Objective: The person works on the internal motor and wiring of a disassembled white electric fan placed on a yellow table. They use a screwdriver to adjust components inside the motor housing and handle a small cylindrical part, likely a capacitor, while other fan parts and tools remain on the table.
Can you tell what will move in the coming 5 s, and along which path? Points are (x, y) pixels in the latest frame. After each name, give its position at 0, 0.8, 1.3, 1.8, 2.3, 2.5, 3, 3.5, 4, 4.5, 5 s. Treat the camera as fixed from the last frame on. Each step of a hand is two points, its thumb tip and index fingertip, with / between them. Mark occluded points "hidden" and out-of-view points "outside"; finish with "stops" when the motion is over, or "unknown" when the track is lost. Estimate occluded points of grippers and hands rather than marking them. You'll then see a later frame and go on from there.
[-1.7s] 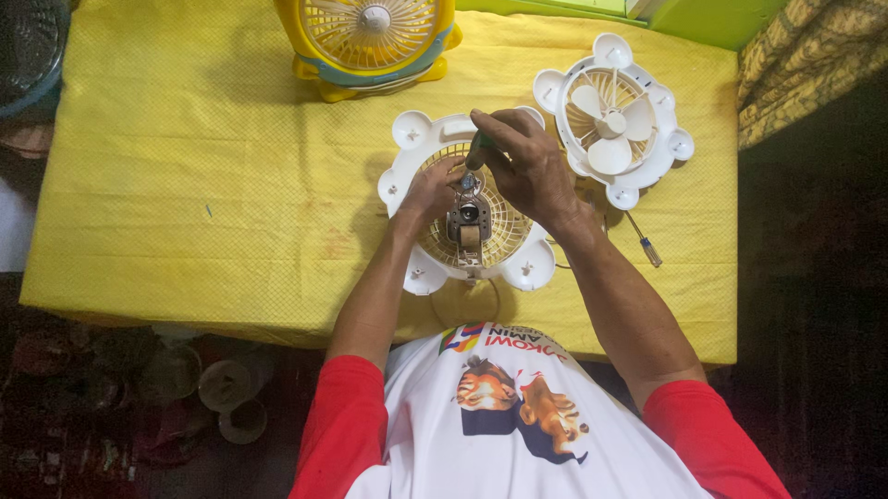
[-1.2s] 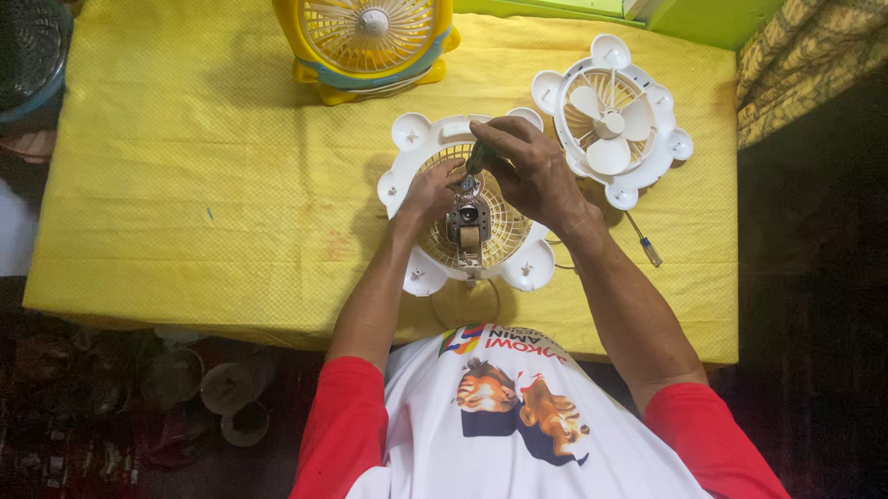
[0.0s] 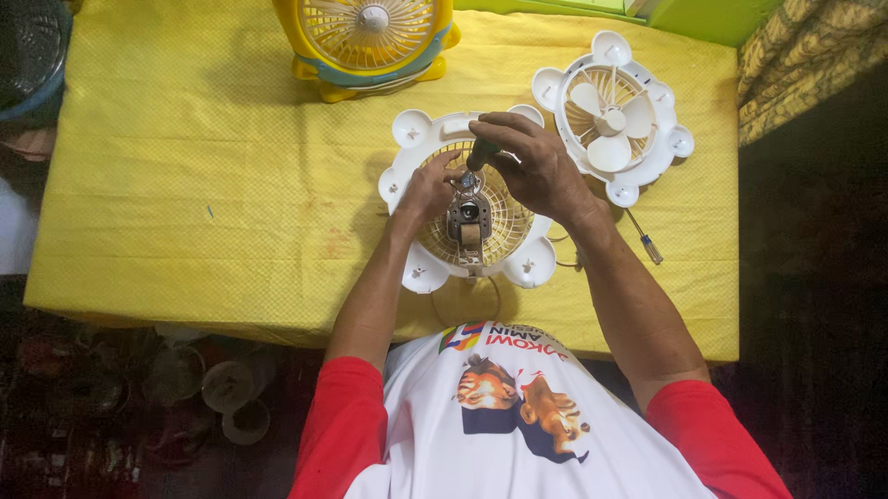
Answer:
green-handled screwdriver: (479, 152) (476, 151) (480, 154) (522, 141) (524, 147) (523, 149) (521, 151) (524, 149) (531, 149) (528, 149) (522, 151)
left hand: (445, 186)/(462, 147) (443, 187)/(460, 146) (444, 195)/(458, 149) (477, 183)/(466, 150) (475, 186)/(467, 154) (473, 186)/(467, 156) (470, 191)/(468, 156) (483, 188)/(480, 177) (479, 188)/(482, 177) (478, 191)/(480, 176) (474, 188)/(469, 161)
right hand: (488, 159)/(474, 126) (478, 164)/(470, 128) (481, 160)/(474, 129) (529, 144)/(531, 110) (528, 153)/(532, 121) (526, 156)/(530, 122) (526, 155)/(531, 123) (530, 156)/(535, 123) (537, 155)/(542, 122) (534, 156)/(541, 123) (528, 156)/(532, 124)

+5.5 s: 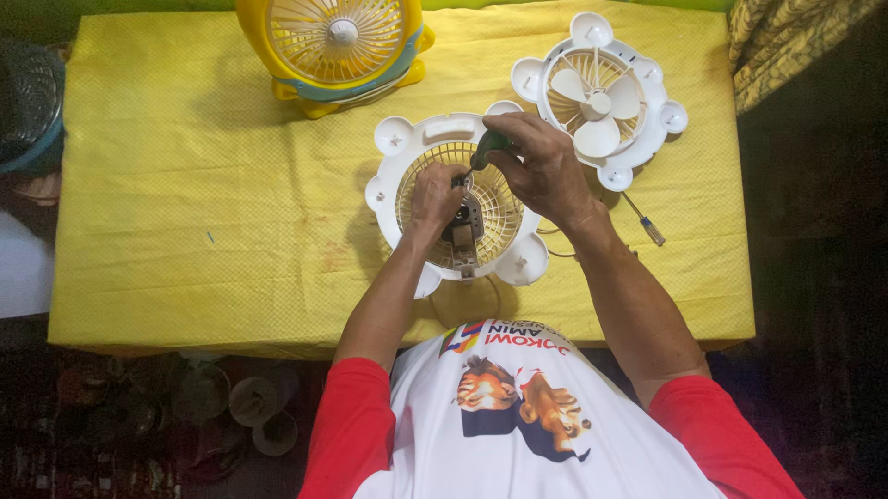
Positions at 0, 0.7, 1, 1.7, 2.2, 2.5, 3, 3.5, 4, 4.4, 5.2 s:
right hand: (489, 151)/(487, 118) (470, 170)/(470, 128) (471, 169)/(469, 128) (468, 167)/(472, 126) (470, 165)/(471, 124) (476, 160)/(478, 121) (477, 159)/(479, 121) (475, 161)/(475, 123) (467, 166)/(472, 124) (474, 161)/(461, 120) (473, 156)/(476, 117)

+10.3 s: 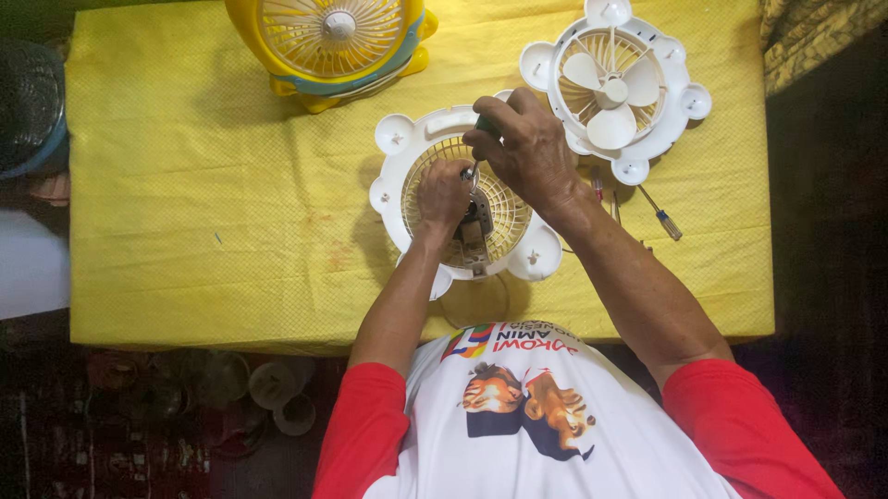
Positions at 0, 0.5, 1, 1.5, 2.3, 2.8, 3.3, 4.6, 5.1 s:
green-handled screwdriver: (483, 133) (479, 129) (474, 133) (474, 131) (576, 137) (580, 153) (607, 170) (699, 237) (676, 248)
left hand: (468, 178)/(469, 164) (469, 177)/(470, 163) (468, 178)/(469, 162) (469, 179)/(468, 161) (462, 181)/(463, 147) (460, 186)/(460, 149) (455, 180)/(454, 160) (603, 242)/(606, 226) (615, 258)/(615, 237)
right hand: (466, 138)/(480, 113) (455, 138)/(488, 122) (476, 145)/(473, 85) (454, 144)/(469, 109) (580, 120)/(613, 88) (587, 141)/(617, 111) (632, 166)/(655, 143) (745, 255)/(754, 248) (710, 266)/(720, 259)

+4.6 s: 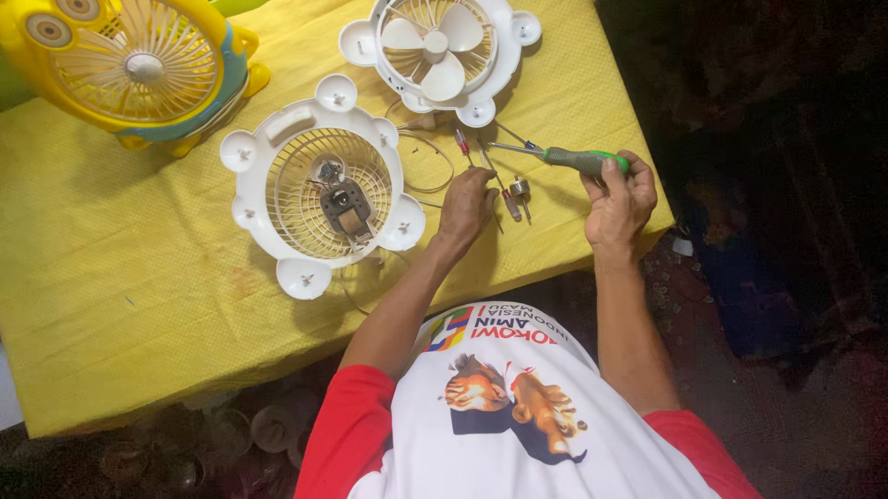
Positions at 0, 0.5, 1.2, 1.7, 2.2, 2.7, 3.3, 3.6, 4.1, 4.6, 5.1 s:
green-handled screwdriver: (569, 158) (559, 175) (541, 190) stops
small cylindrical metal rotor with shaft: (520, 190) (520, 190) (519, 188) (523, 189) (479, 178) (382, 181) (331, 170) (332, 166) (344, 157) (351, 141) (354, 139)
left hand: (495, 191)/(493, 175) (512, 202)/(505, 183) (516, 201)/(514, 178) (521, 193)/(509, 181) (489, 188)/(479, 168) (358, 193)/(346, 164) (365, 229)/(345, 170) (362, 237)/(344, 168) (365, 235)/(343, 167) (368, 236)/(351, 168) (362, 232)/(349, 169)
right hand: (611, 161)/(622, 152) (593, 182)/(604, 172) (562, 212)/(569, 198) (535, 219)/(534, 196) (497, 190)/(498, 176) (420, 173)/(417, 167) (375, 171)/(369, 165) (376, 171)/(370, 162) (386, 168)/(381, 161) stops

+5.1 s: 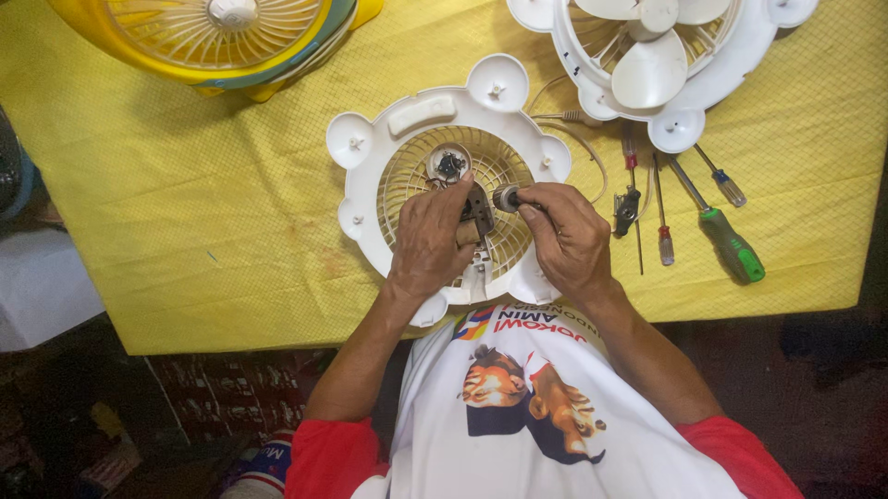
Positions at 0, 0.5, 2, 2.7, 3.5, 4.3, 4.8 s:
small cylindrical metal rotor with shaft: (506, 198) (506, 199) (510, 208) (508, 207) (508, 206) (504, 204) (483, 216)
left hand: (464, 241)/(466, 177) (465, 248)/(472, 179) (460, 248)/(464, 192) (460, 247)/(465, 190) (463, 245)/(470, 190) (465, 247)/(470, 185) (438, 210)/(429, 186)
right hand: (526, 207)/(523, 194) (526, 208)/(523, 195) (524, 215)/(521, 202) (522, 214)/(519, 201) (520, 212)/(517, 199) (519, 208)/(515, 196) (501, 215)/(494, 206)

